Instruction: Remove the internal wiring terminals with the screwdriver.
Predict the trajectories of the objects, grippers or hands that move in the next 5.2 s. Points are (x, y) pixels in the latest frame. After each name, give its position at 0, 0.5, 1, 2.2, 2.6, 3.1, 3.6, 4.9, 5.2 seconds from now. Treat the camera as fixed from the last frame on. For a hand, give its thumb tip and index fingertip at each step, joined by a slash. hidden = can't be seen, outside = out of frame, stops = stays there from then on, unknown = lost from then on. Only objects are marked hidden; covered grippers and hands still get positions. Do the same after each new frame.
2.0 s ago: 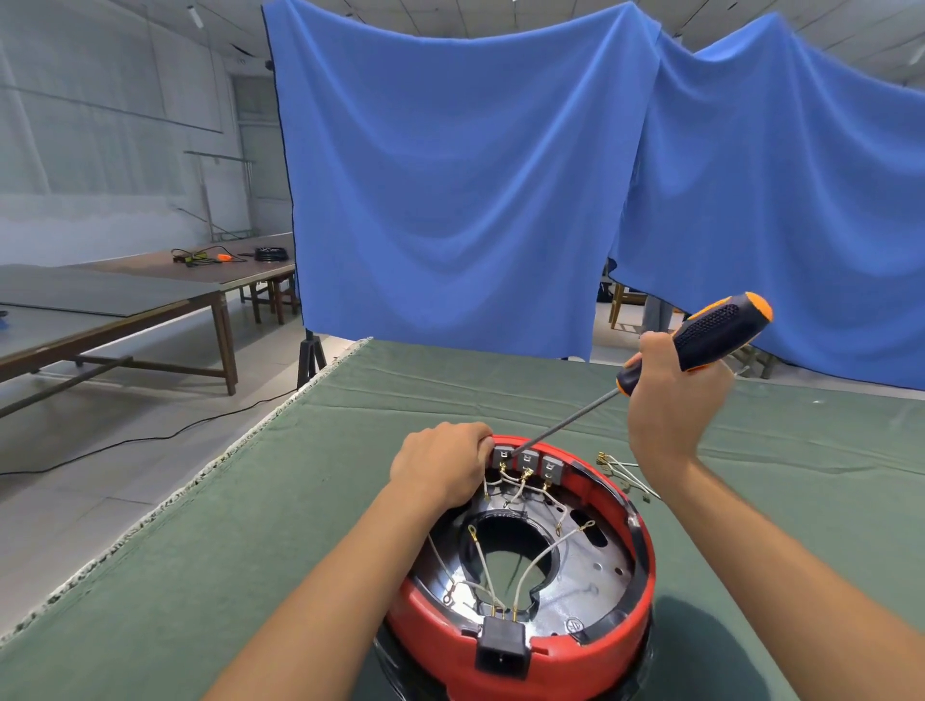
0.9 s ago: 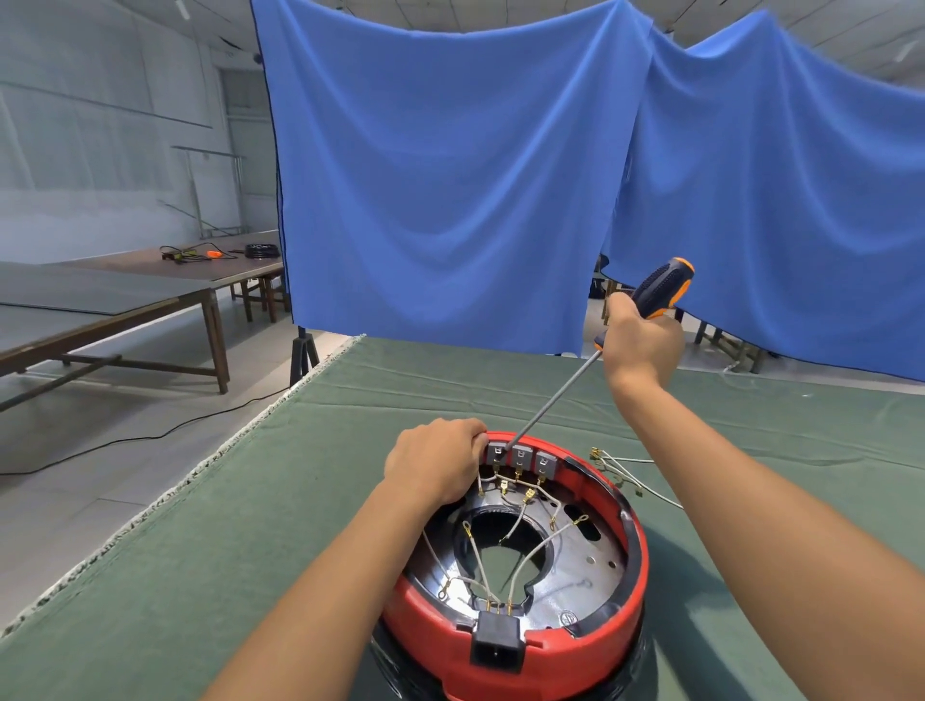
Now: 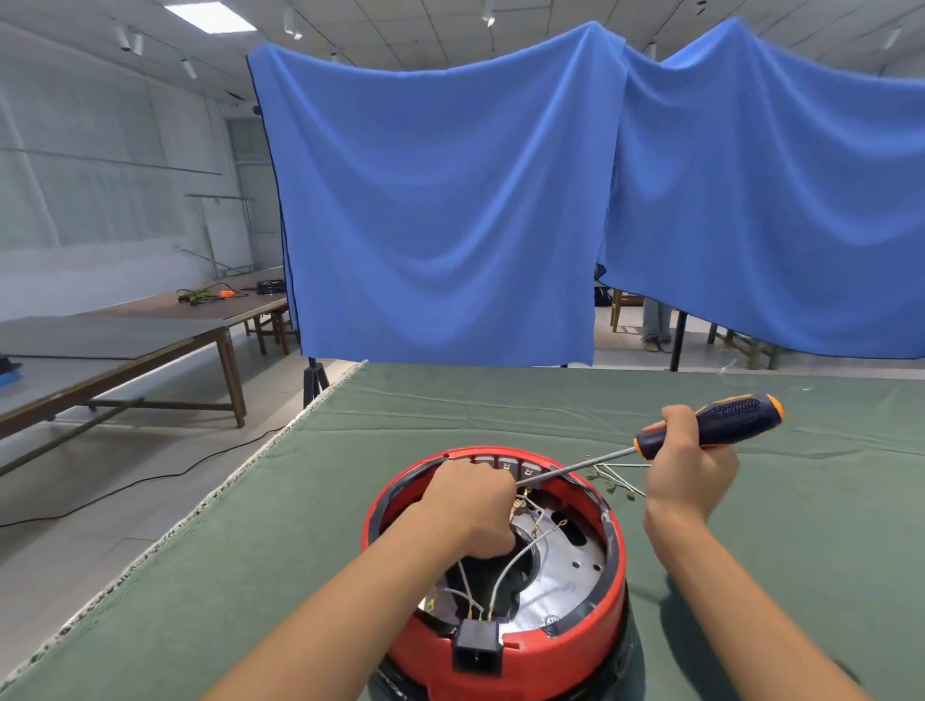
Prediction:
black and orange screwdriver: (653, 441) (678, 404) (615, 284) (637, 455) (662, 384) (597, 345) (606, 355) (609, 400) (589, 382)
red and black cooker body: (496, 584) (496, 584) (496, 584) (498, 563) (488, 563) (492, 564) (499, 553) stops
short white wire with brass terminals: (517, 504) (519, 444) (518, 383) (608, 466) (612, 471) hidden hidden hidden hidden
left hand: (505, 516)/(492, 514) (511, 447)/(512, 475) (505, 388)/(525, 400) (457, 445)/(462, 450) (458, 452)/(462, 446) (424, 466)/(439, 458) (461, 445)/(476, 418) (446, 448)/(467, 431) (446, 451)/(468, 433)
right hand: (669, 412)/(652, 429) (706, 348)/(675, 389) (557, 268)/(578, 279) (624, 470)/(643, 463) (610, 366)/(653, 387) (581, 313)/(622, 351) (606, 318)/(617, 344) (620, 367)/(602, 385) (589, 352)/(585, 375)

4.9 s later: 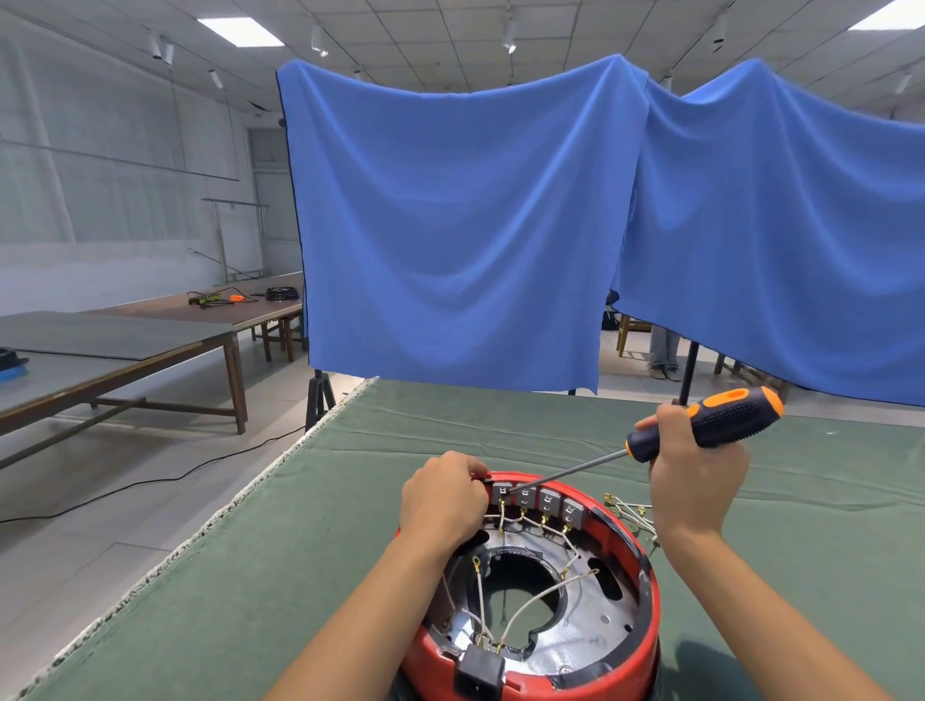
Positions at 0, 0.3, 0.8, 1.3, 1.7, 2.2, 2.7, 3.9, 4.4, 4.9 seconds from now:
black and orange screwdriver: (647, 444) (627, 424) (588, 364) (603, 372) (615, 393) (593, 370) (613, 382) (605, 377) (621, 391) (592, 374)
left hand: (467, 481)/(488, 463) (467, 484)/(489, 465) (468, 485)/(491, 468) (481, 477)/(491, 476) (483, 470)/(497, 462) stops
right hand: (660, 410)/(640, 427) (629, 393)/(622, 416) (587, 330)/(586, 357) (604, 337)/(600, 362) (621, 360)/(622, 381) (599, 332)/(600, 351) (618, 347)/(616, 367) (608, 341)/(607, 363) (628, 358)/(626, 383) (595, 335)/(591, 357)

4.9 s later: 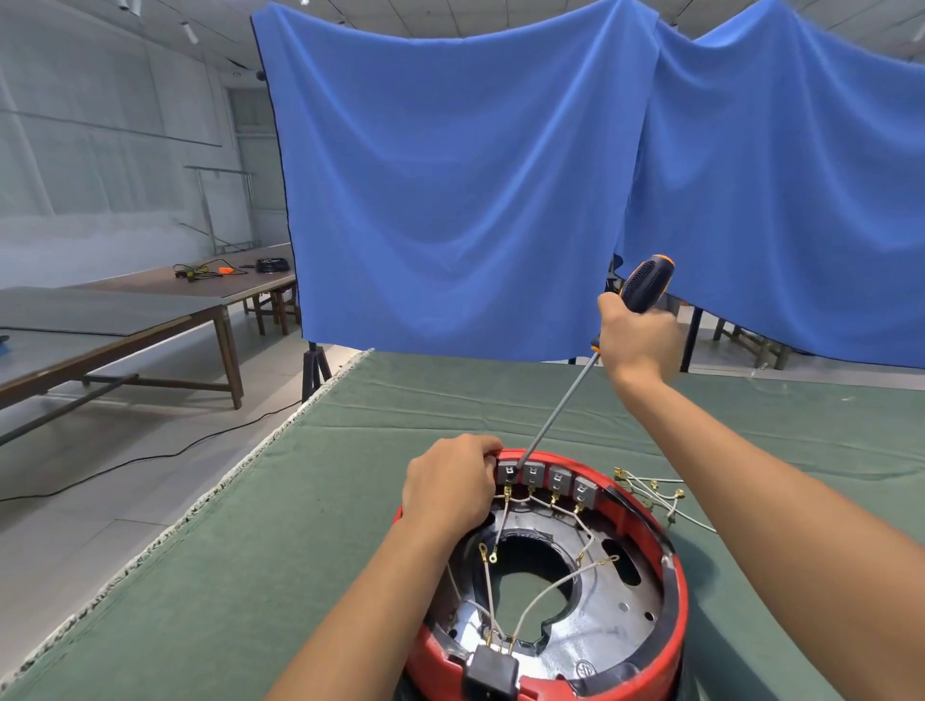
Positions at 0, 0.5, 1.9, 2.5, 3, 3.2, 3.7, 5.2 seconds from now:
black and orange screwdriver: (606, 341) (673, 390) (671, 423) (681, 464) (707, 466) (739, 425) (781, 411) (680, 390)
red and black cooker body: (539, 591) (541, 593) (531, 585) (528, 593) (527, 595) (527, 595) (508, 572) (534, 589)
short white wire with brass terminals: (502, 525) (502, 525) (650, 435) (668, 459) hidden hidden hidden hidden
left hand: (486, 446)/(501, 441) (488, 450)/(480, 458) (603, 419)/(607, 427) (547, 451)/(564, 449) (545, 469)/(568, 453) (560, 462)/(568, 443) (538, 439)/(529, 431) (525, 479)/(549, 431)
right hand: (610, 298)/(605, 322) (689, 346)/(685, 369) (622, 438)/(645, 417) (675, 484)/(666, 457) (683, 464)/(687, 459) (719, 407)/(716, 413) (799, 367)/(762, 396) (679, 357)/(673, 396)

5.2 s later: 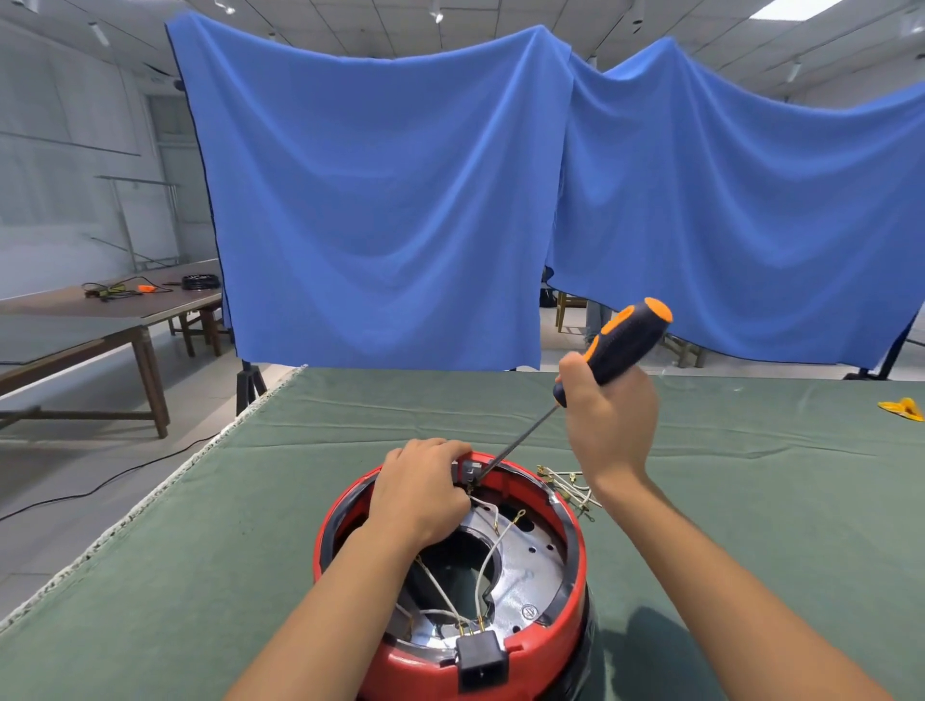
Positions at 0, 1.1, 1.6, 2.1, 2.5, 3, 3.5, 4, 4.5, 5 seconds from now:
black and orange screwdriver: (572, 387) (575, 413) (571, 376) (575, 377) (544, 402) (567, 365) (575, 409) (555, 431) (553, 399) (569, 368)
right hand: (570, 358)/(568, 393) (574, 383)/(572, 422) (571, 346)/(570, 380) (575, 346)/(573, 378) (532, 373)/(561, 412) (567, 331)/(565, 360) (577, 372)/(566, 411) (550, 401)/(557, 435) (546, 368)/(566, 407) (570, 333)/(571, 365)

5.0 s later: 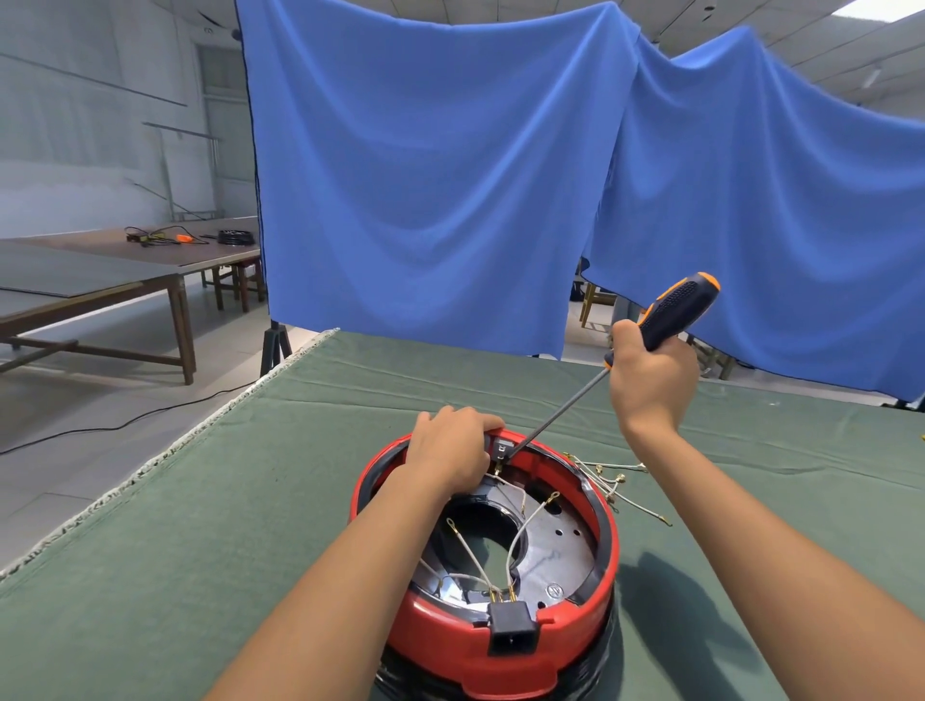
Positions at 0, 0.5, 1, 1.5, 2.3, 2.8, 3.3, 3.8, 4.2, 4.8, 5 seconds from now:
black and orange screwdriver: (619, 357) (629, 372) (623, 362) (637, 359) (636, 407) (607, 421) (607, 407) (596, 353) (597, 354) (593, 358) (582, 341)
left hand: (471, 441)/(503, 423) (470, 444)/(504, 418) (469, 444)/(504, 418) (468, 446)/(501, 417) (464, 438)/(485, 414) stops
right hand: (624, 322)/(621, 355) (636, 342)/(628, 369) (630, 330)/(622, 356) (649, 331)/(631, 352) (655, 376)/(624, 403) (618, 390)/(602, 424) (613, 380)/(597, 411) (599, 324)/(592, 353) (601, 325)/(596, 348) (595, 325)/(595, 359) (583, 314)/(577, 343)

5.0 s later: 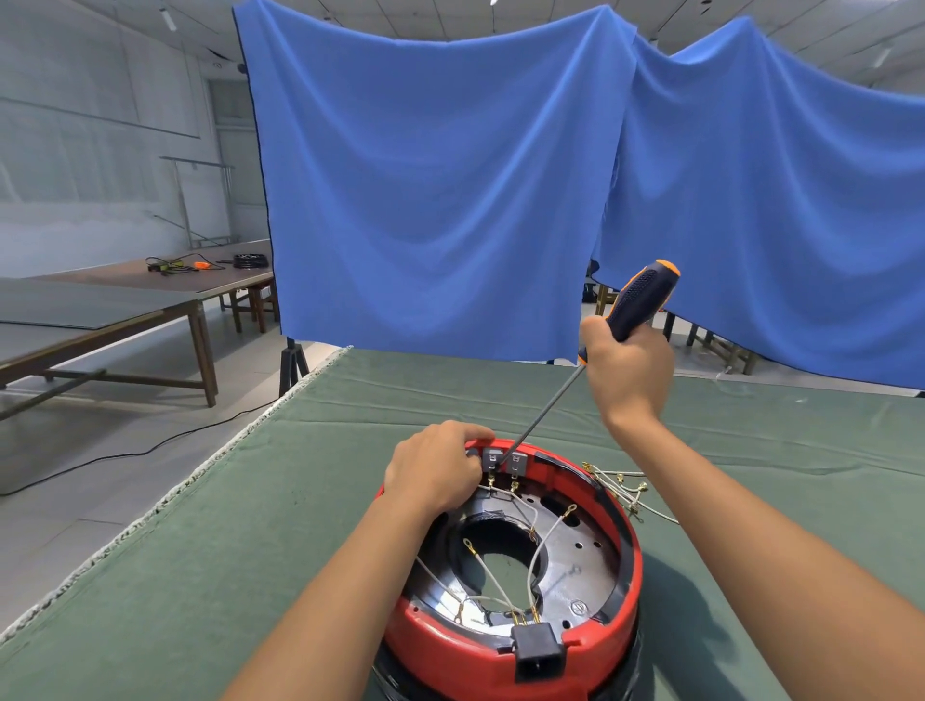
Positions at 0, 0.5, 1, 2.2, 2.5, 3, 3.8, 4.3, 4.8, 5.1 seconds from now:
black and orange screwdriver: (594, 350) (571, 349) (626, 372) (604, 419) (595, 395) (582, 358) (587, 402) (583, 363) (603, 390) (583, 423)
left hand: (473, 450)/(495, 427) (472, 449)/(497, 424) (454, 457)/(460, 439) (441, 467)/(451, 439) (441, 468)/(455, 439) (439, 470)/(456, 446) stops
right hand: (593, 322)/(589, 351) (568, 322)/(570, 349) (627, 338)/(624, 371) (617, 386)/(602, 424) (595, 364)/(593, 401) (580, 329)/(584, 360) (587, 371)/(583, 407) (588, 334)/(582, 356) (609, 351)/(589, 380) (583, 390)/(580, 431)

